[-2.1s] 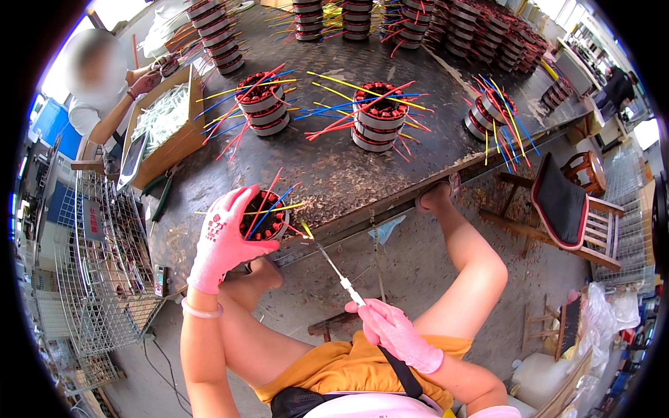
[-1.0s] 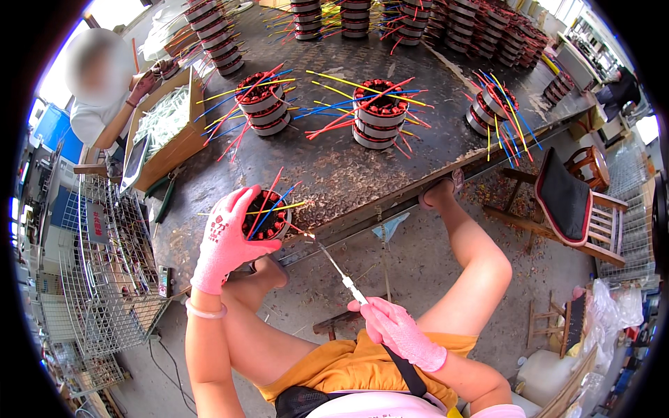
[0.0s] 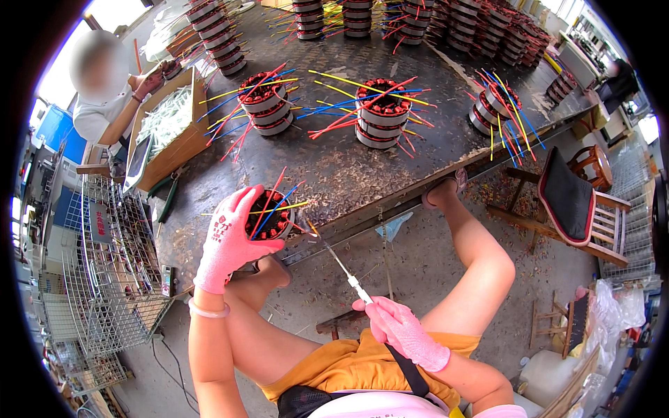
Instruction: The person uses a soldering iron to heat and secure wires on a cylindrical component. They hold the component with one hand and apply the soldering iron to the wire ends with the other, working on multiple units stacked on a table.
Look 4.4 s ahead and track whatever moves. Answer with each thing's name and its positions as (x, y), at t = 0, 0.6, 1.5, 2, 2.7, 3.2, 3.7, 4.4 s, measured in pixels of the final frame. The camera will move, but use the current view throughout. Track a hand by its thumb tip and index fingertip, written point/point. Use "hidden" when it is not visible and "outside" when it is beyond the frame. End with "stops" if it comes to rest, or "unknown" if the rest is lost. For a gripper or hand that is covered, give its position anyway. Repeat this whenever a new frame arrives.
left hand: (272, 244)/(260, 187) (272, 248)/(271, 197) (276, 250)/(275, 197) (284, 248)/(284, 194) (277, 251)/(273, 198) stops

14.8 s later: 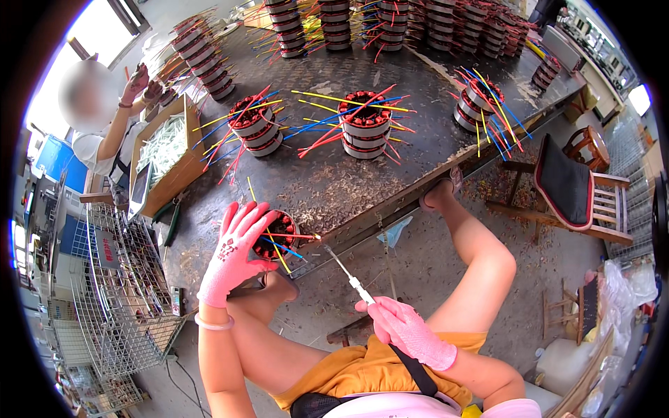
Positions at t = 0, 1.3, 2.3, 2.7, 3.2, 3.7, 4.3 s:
soldering torch with white handle: (358, 286) (358, 284) (359, 283) (374, 280) (413, 259) (429, 249) (427, 253)
cylindrical stator with colored wires: (273, 237) hidden (271, 237) (271, 239) (204, 130) (244, 106) (241, 106)
right hand: (373, 305)/(356, 308) (372, 303)/(356, 307) (372, 304)/(357, 306) (387, 302)/(371, 302) (427, 286)/(407, 284) (442, 271)/(422, 270) (440, 278)/(420, 276)

